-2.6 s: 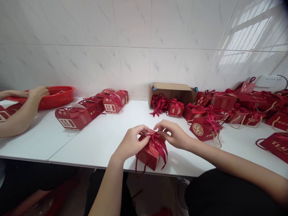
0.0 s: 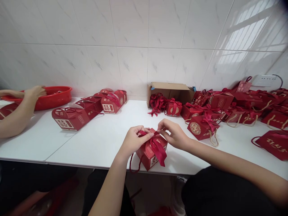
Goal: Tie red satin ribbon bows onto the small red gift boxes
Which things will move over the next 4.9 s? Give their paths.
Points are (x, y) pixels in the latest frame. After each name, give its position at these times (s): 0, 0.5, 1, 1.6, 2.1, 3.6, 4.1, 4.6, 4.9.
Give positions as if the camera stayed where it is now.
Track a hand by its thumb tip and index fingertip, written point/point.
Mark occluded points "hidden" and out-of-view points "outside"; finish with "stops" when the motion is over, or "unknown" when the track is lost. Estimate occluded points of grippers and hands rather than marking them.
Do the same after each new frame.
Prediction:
small red gift box: (151, 152) (151, 152) (151, 153) (154, 154) (155, 153) (180, 118) stops
red satin ribbon: (154, 140) (154, 140) (154, 139) (156, 142) (157, 141) (183, 110) stops
small red gift box: (70, 119) (70, 119) (70, 119) (70, 119) (70, 119) (70, 119) (72, 120) (106, 132) (132, 142)
left hand: (155, 134)/(149, 137) (154, 138)/(147, 138) (154, 137)/(147, 138) (157, 140)/(147, 140) (158, 140)/(148, 140) (96, 117)/(62, 108) (78, 121)/(60, 116) unknown
right hand: (160, 131)/(160, 132) (162, 130)/(162, 130) (156, 135)/(164, 139) (158, 133)/(165, 141) (161, 130)/(167, 139) (160, 161)/(152, 148) (163, 168)/(154, 156) (162, 159)/(157, 149) (160, 136)/(159, 134)

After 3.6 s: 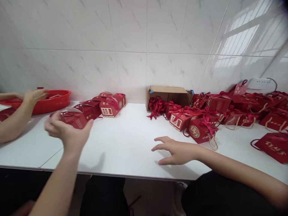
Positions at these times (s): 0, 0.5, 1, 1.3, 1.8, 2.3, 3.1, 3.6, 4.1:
small red gift box: (76, 118) (71, 123) (106, 136) (132, 145) (133, 145) (133, 148) (138, 147) stops
red satin ribbon: hidden hidden hidden hidden (153, 115) (153, 123) (158, 111) (154, 137) (155, 140)
left hand: (95, 120)/(61, 112) (77, 125)/(59, 120) unknown
right hand: (160, 165)/(152, 151) (163, 173)/(154, 160) (162, 163)/(157, 152) (159, 139)/(158, 137) (154, 126)/(155, 122) (160, 136)/(157, 135) (161, 110)/(161, 112) (150, 128)/(155, 125) (148, 132)/(153, 128)

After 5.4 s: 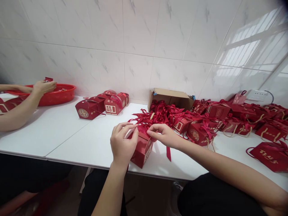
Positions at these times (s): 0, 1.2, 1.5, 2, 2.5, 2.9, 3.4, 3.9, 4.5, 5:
small red gift box: (142, 148) (150, 151) (151, 151) (152, 152) (151, 152) (150, 151) (148, 149) (147, 150) (148, 150) (151, 150)
red satin ribbon: (144, 130) (146, 134) (146, 136) (145, 134) (139, 135) (148, 134) (148, 134) (146, 134) (148, 137) (148, 136)
left hand: (136, 128)/(137, 126) (142, 136)/(140, 131) (142, 136)/(141, 131) (142, 133)/(142, 134) (135, 135)/(134, 138) (124, 130)/(123, 130) (139, 132)/(133, 141) (134, 135)/(126, 143) (134, 143)/(124, 146) (128, 137)/(123, 136)
right hand: (146, 132)/(149, 137) (149, 132)/(151, 138) (149, 134)/(151, 141) (147, 136)/(150, 142) (149, 133)/(150, 138) (166, 133)/(158, 130) (156, 134)/(159, 135) (158, 133)/(166, 137) (158, 137)/(162, 139) (160, 135)/(167, 133)

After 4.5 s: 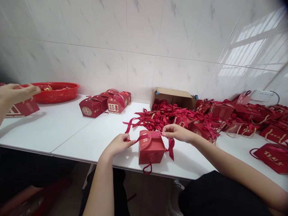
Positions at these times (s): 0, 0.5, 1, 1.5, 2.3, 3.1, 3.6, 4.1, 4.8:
small red gift box: (151, 148) (154, 148) (154, 148) (154, 148) (154, 148) (154, 148) (154, 148) (154, 148) (157, 149)
red satin ribbon: (151, 136) (151, 134) (153, 134) (151, 133) (166, 130) (169, 90) (158, 113) (157, 129) (155, 135)
left hand: (137, 141)/(128, 143) (131, 135)/(126, 134) (138, 152)/(139, 141) (129, 135)/(129, 136) (152, 92)/(147, 89) (168, 91)/(162, 101) (162, 106)/(161, 100) (118, 121)/(122, 115) (149, 136)/(145, 133)
right hand: (162, 135)/(165, 137) (163, 133)/(170, 132) (170, 153)/(164, 145) (174, 122)/(175, 123) (186, 93)/(182, 96) (173, 94)/(169, 96) (169, 111)/(159, 114) (194, 128)/(188, 130) (163, 143)/(156, 128)

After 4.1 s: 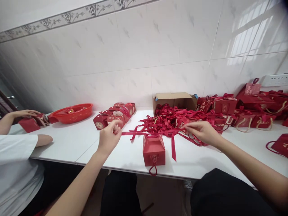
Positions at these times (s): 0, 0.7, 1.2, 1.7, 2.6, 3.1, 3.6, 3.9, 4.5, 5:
red satin ribbon: (153, 133) (152, 139) (153, 140) (154, 140) (156, 132) (151, 132) (151, 135) (150, 133) (151, 135) (149, 139)
left hand: (121, 131)/(123, 125) (147, 140)/(144, 138) (151, 142)/(147, 137) (151, 142)/(142, 145) (149, 132)/(148, 128) (147, 136)/(143, 135) (145, 138)/(141, 144) (148, 133)/(147, 136) (149, 139)/(149, 137) (149, 140)/(148, 141)
right hand: (185, 128)/(182, 130) (158, 144)/(154, 132) (157, 148)/(155, 140) unknown

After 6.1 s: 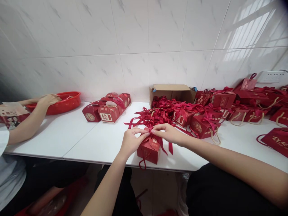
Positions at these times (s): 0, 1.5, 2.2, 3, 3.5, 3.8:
red satin ribbon: (151, 132) (148, 141) (151, 142) (152, 141) (153, 138) (152, 139)
left hand: (150, 133)/(149, 133) (143, 134)/(144, 135) (147, 138)/(145, 139) (149, 137)/(146, 140) (155, 134)/(150, 136) (153, 136)/(149, 137)
right hand: (150, 131)/(150, 135) (161, 138)/(147, 143) (161, 136)/(149, 143) (162, 138)/(150, 147) (163, 137)/(153, 146) (162, 134)/(159, 133)

